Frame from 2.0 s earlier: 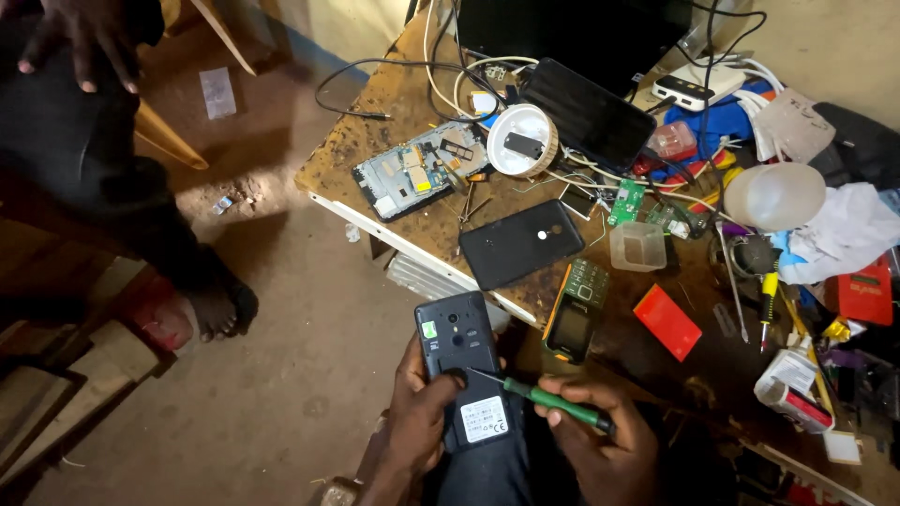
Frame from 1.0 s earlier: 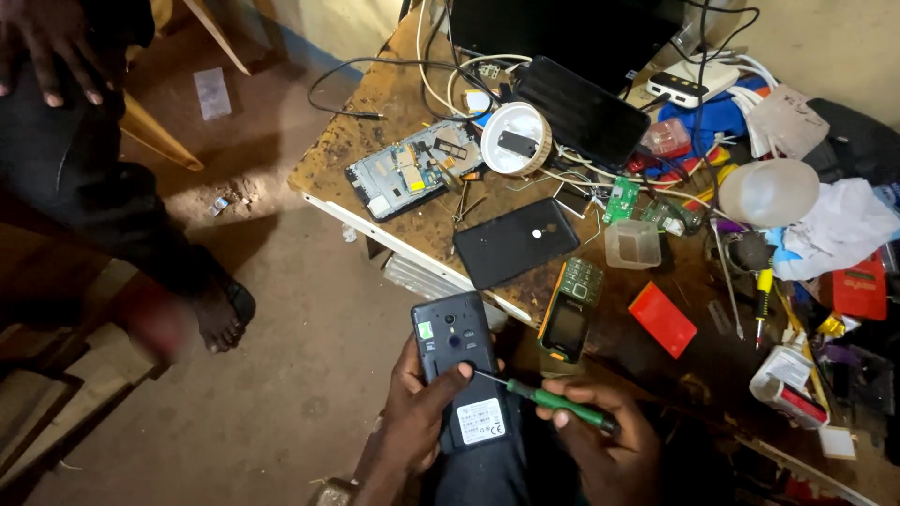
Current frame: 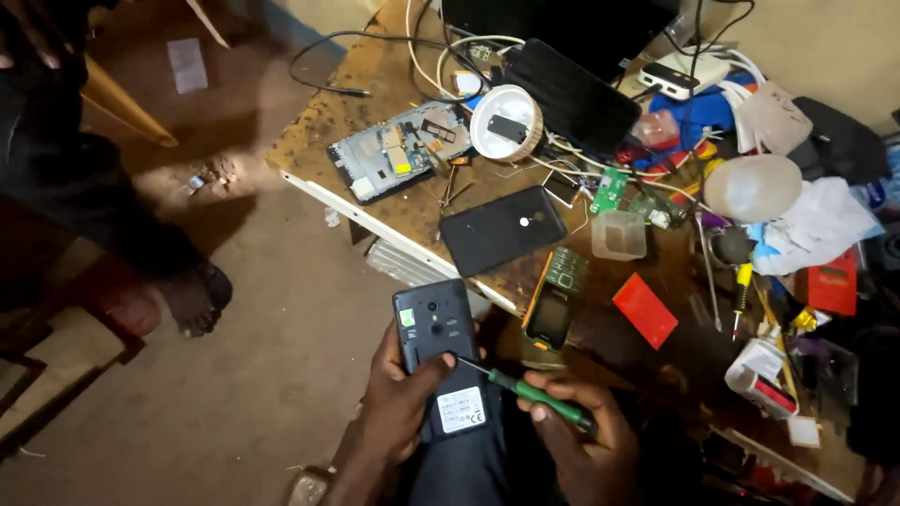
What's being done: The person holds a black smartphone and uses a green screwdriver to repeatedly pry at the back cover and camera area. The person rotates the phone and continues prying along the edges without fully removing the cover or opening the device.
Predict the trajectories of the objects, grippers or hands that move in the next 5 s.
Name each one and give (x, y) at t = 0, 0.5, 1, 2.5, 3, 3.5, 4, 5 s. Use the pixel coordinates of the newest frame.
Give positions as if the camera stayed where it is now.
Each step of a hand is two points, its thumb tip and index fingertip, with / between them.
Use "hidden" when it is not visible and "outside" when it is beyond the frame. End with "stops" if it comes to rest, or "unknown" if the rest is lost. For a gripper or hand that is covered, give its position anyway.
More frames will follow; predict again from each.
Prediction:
green screwdriver: (527, 392) (527, 395) (541, 395) (558, 401) (550, 404) stops
left hand: (456, 357)/(442, 314) (452, 353)/(437, 309) (451, 360)/(443, 309) (443, 354)/(433, 302) stops
right hand: (539, 411)/(551, 398) (537, 414)/(551, 400) (558, 414)/(572, 400) (575, 423)/(593, 410) (560, 426)/(577, 411) (558, 426)/(577, 411) (555, 424)/(573, 412) (557, 427)/(559, 408)

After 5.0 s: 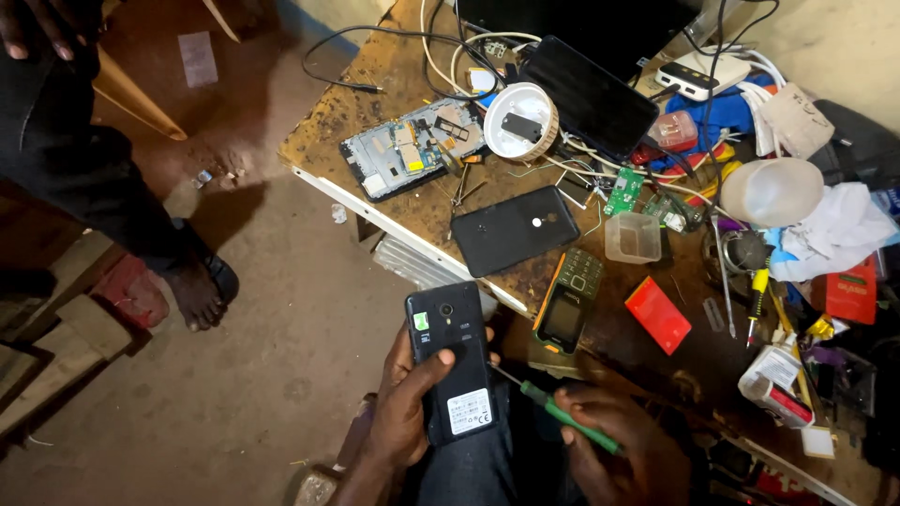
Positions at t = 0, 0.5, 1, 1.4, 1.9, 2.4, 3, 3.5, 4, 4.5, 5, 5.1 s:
green screwdriver: (557, 410) (526, 391) (536, 392) (539, 396) (535, 396) (539, 393) (539, 393) (539, 400) (531, 408) (531, 419) (511, 425) (511, 422)
left hand: (450, 350)/(454, 306) (420, 348)/(463, 316) (423, 351)/(461, 314) (426, 347)/(462, 314) (401, 337)/(482, 334) (409, 335)/(480, 334) (406, 332)/(476, 332) (393, 328)/(476, 331) (366, 332)/(483, 333) (366, 333)/(474, 314) (373, 335)/(484, 324) (374, 334)/(489, 331)
right hand: (568, 430)/(571, 412) (536, 418)/(525, 397) (524, 404)/(540, 396) (526, 406)/(537, 393) (521, 404)/(534, 392) (520, 400)/(541, 394) (514, 399)/(534, 385) (527, 416)/(545, 384) (525, 423)/(549, 407) (531, 435)/(555, 419) (515, 438)/(536, 418) (515, 432)/(534, 414)

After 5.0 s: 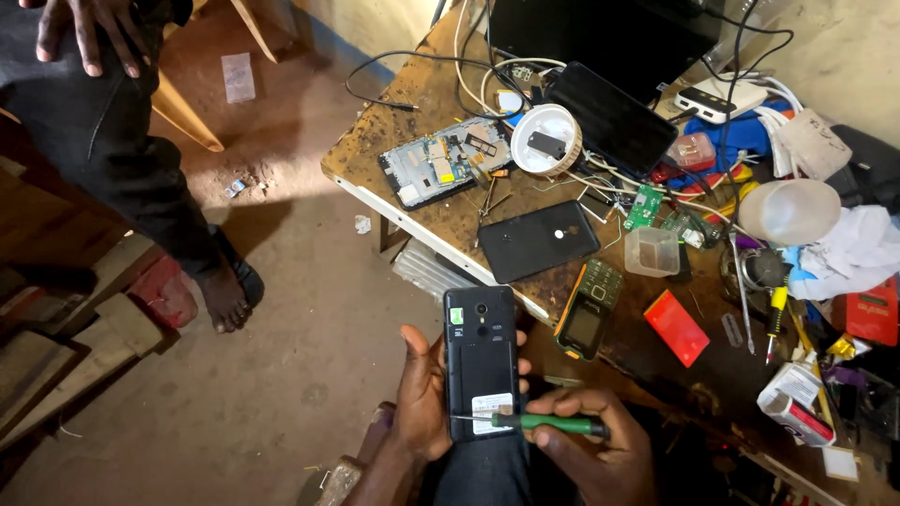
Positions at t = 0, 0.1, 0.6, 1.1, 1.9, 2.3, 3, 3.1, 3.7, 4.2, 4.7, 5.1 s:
green screwdriver: (534, 422) (534, 420) (536, 421) (534, 418) (535, 420) (536, 423) (537, 447) (531, 453) (510, 441) (515, 436) (515, 440) (509, 445)
left hand: (408, 330)/(510, 325) (409, 329)/(515, 331) (414, 329)/(516, 332) (417, 330)/(512, 327) (418, 332)/(514, 329) (419, 332)/(513, 330) (427, 337)/(507, 325) (428, 338)/(507, 325) (415, 334)/(506, 331) stops
right hand: (538, 434)/(558, 416) (539, 429)/(557, 413) (542, 430)/(559, 414) (544, 424)/(557, 412) (546, 424)/(558, 415) (543, 431)/(560, 419) (536, 460)/(546, 445) (532, 463)/(533, 451) (505, 449)/(505, 433) (494, 444)/(510, 435) (485, 438)/(516, 437) (491, 443)/(503, 443)

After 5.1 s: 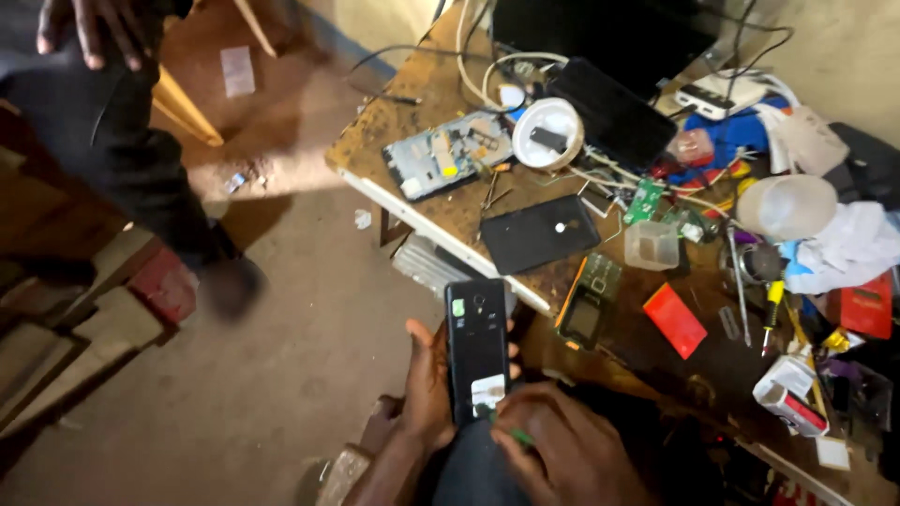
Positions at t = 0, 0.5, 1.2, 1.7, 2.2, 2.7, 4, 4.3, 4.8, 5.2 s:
black smartphone with white label: (480, 351) (476, 351) (474, 347) (475, 351) (481, 362) (484, 365) (491, 376) (497, 378) (499, 383) (489, 372)
green screwdriver: (512, 430) (500, 420) (563, 259) (579, 278) (563, 345) (547, 341) (547, 353) (563, 350) (566, 354) (566, 328)
left hand: (413, 325)/(496, 316) (411, 323)/(494, 314) (416, 317)/(493, 306) (426, 317)/(495, 304) (424, 318)/(503, 310) (428, 321)/(494, 297) (464, 346)/(504, 305) (468, 353)/(509, 310) (477, 363)/(513, 312) (460, 338)/(501, 305)
right hand: (495, 429)/(506, 428) (481, 422)/(497, 412) (579, 270)/(581, 266) (596, 290)/(599, 283) (575, 356)/(592, 345) (556, 356)/(572, 342) (553, 366)/(568, 347) (561, 360)/(579, 347) (555, 363)/(579, 357) (566, 329)/(583, 321)

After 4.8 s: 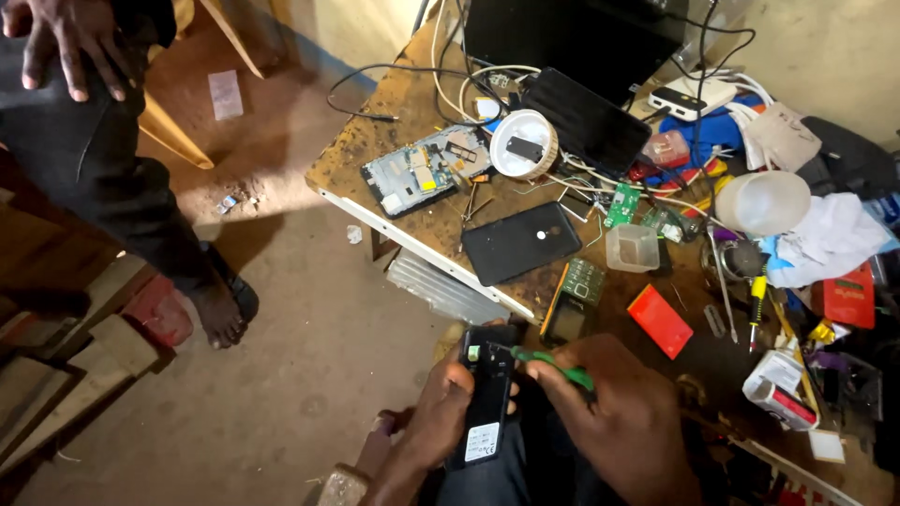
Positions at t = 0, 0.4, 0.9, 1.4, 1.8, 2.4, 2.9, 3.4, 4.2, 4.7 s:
black smartphone with white label: (484, 395) (474, 384) (468, 386) (471, 383) (470, 386) (471, 387) (474, 387) stops
green screwdriver: (547, 364) (549, 338) (552, 279) (551, 278) (561, 357) (558, 358) (559, 366) (558, 373) (558, 363) (550, 359)
left hand: (458, 377)/(498, 323) (442, 352)/(485, 316) (441, 333)/(481, 325) (457, 346)/(478, 322) (454, 353)/(476, 313) (456, 355)/(483, 324) (463, 357)/(479, 321) (495, 362)/(494, 326) (469, 357)/(489, 322) (470, 357)/(489, 325)
right hand: (536, 373)/(560, 367) (548, 339)/(565, 330) (556, 286)/(567, 283) (561, 287)/(571, 279) (570, 365)/(591, 353) (565, 366)/(583, 354) (566, 377)/(585, 365) (559, 380)/(569, 363) (549, 366)/(567, 356) (540, 363)/(556, 350)

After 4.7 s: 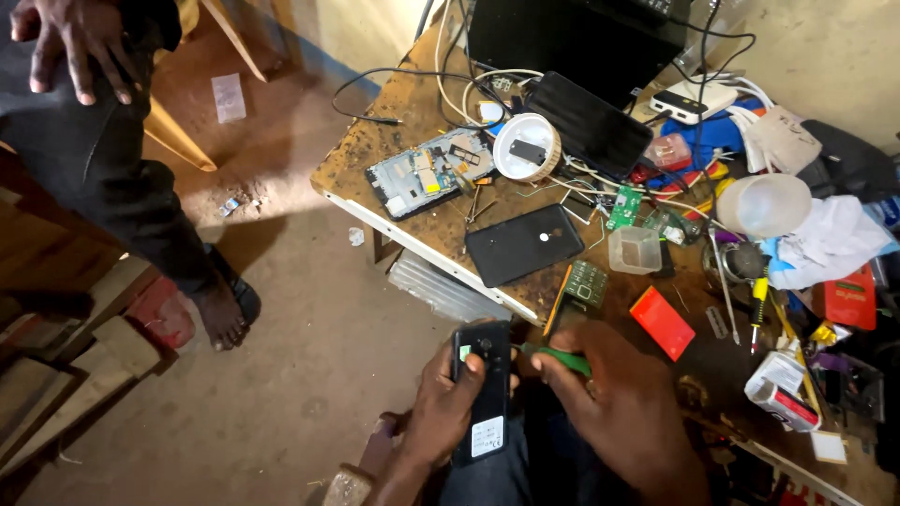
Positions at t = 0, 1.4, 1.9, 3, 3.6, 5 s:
green screwdriver: (554, 357) (553, 340) (566, 360) (521, 392) (526, 391) (532, 407)
left hand: (474, 355)/(493, 325) (415, 331)/(468, 307) (404, 335)/(471, 307) (405, 338)/(482, 309) (414, 338)/(482, 309) (417, 346)/(489, 312)
right hand: (544, 361)/(559, 348) (563, 344)/(581, 337) (577, 370)/(599, 360) (528, 406)/(545, 391) (535, 403)/(551, 389) (538, 421)/(558, 410)

